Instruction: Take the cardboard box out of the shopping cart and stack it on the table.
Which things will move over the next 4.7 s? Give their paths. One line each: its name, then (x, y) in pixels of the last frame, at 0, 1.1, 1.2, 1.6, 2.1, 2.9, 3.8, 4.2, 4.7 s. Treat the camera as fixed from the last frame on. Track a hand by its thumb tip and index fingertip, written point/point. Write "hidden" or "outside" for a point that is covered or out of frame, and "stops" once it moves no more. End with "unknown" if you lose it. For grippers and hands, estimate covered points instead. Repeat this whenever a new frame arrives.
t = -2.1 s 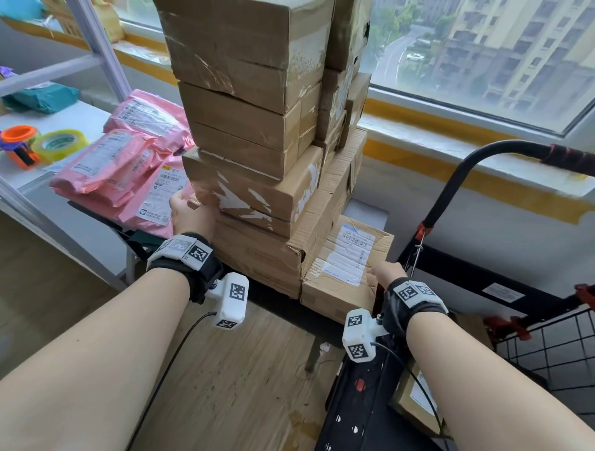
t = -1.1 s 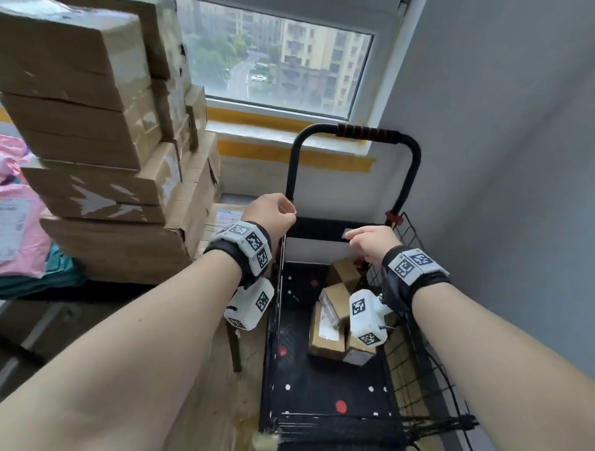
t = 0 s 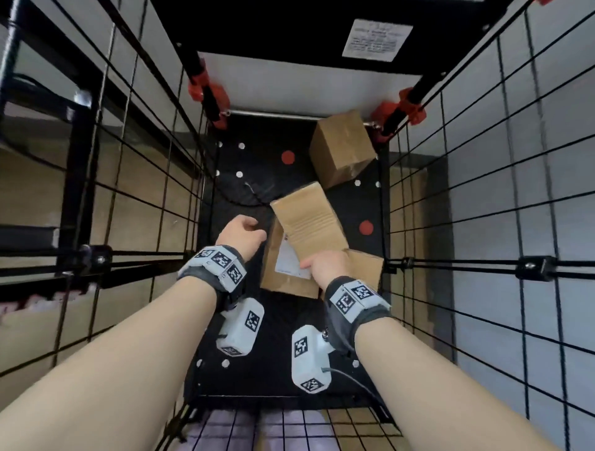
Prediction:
flat cardboard box with shipping label: (286, 265) (302, 238) (302, 231) (302, 178) hidden hidden hidden hidden hidden
small taped cardboard box: (310, 223) (296, 163) stops
left hand: (264, 233)/(255, 220) (286, 241)/(278, 230) (286, 235)/(278, 221) (291, 195)/(286, 171) unknown
right hand: (304, 261)/(307, 260) (313, 254)/(313, 253) (318, 249)/(314, 248) (337, 200)/(337, 189) unknown

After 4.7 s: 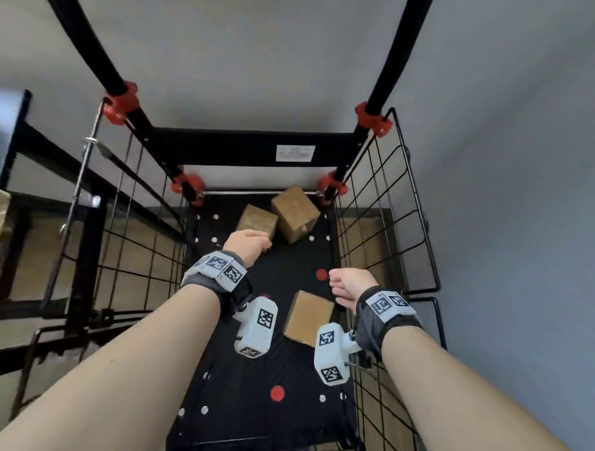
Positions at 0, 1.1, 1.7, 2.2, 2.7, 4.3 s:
small oblong cardboard box: (308, 318) (297, 274) (100, 278) hidden hidden hidden
left hand: (269, 244)/(273, 239) (293, 267)/(289, 257) (73, 163)/(92, 192) unknown
right hand: (332, 280)/(331, 283) (312, 278)/(309, 269) (102, 281)/(222, 109) unknown

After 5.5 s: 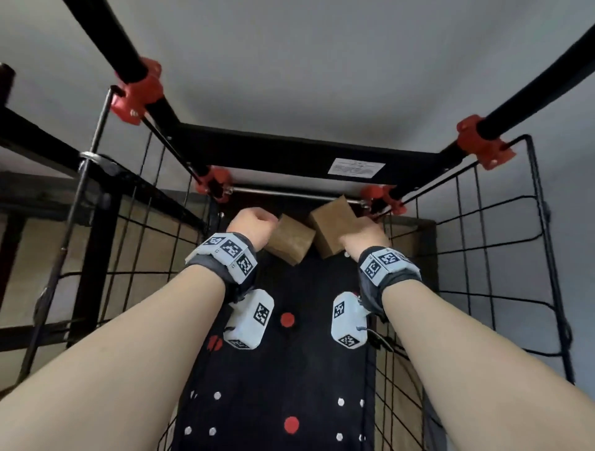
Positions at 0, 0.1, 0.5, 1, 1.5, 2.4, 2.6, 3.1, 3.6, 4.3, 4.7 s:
brown cardboard box with white label: (335, 226) (333, 226) (333, 226) (332, 246) (319, 213) hidden hidden hidden outside outside hidden
left hand: (273, 223)/(281, 221) (271, 228)/(278, 227) (270, 247)/(274, 244) (288, 234)/(274, 230) (224, 195)/(238, 192) unknown
right hand: (334, 238)/(342, 233) (328, 235)/(344, 229) (325, 247)/(359, 212) (358, 236)/(364, 237) (396, 248)/(391, 184) unknown

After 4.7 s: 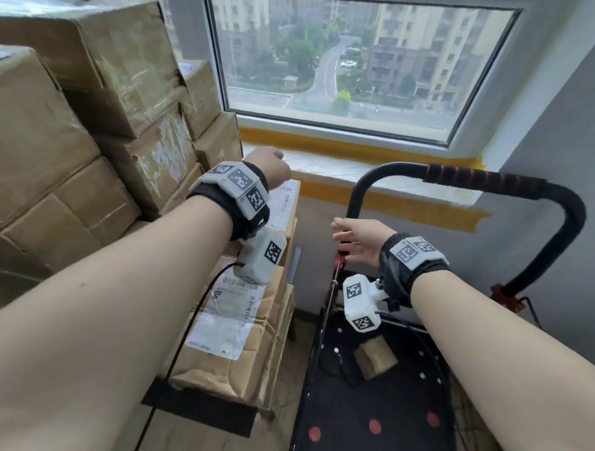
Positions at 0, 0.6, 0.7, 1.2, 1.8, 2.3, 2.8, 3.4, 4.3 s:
small taped cardboard box: (375, 357) (375, 357) (375, 357) (378, 355) (371, 348) (397, 322) (428, 290) (295, 250) (226, 286)
left hand: (286, 170)/(283, 153) (412, 290)/(413, 286) (401, 304)/(402, 301) (362, 349)/(362, 348) (363, 324)/(351, 338) (387, 309)/(362, 300) (429, 279)/(385, 253) (273, 265)/(252, 254) (197, 293)/(191, 277)
right hand: (333, 220)/(329, 229) (440, 314)/(437, 317) (432, 328)/(428, 330) (385, 361)/(406, 351) (383, 369)/(385, 339) (403, 348)/(419, 320) (459, 330)/(482, 283) (318, 271)/(312, 245) (257, 302)/(245, 303)

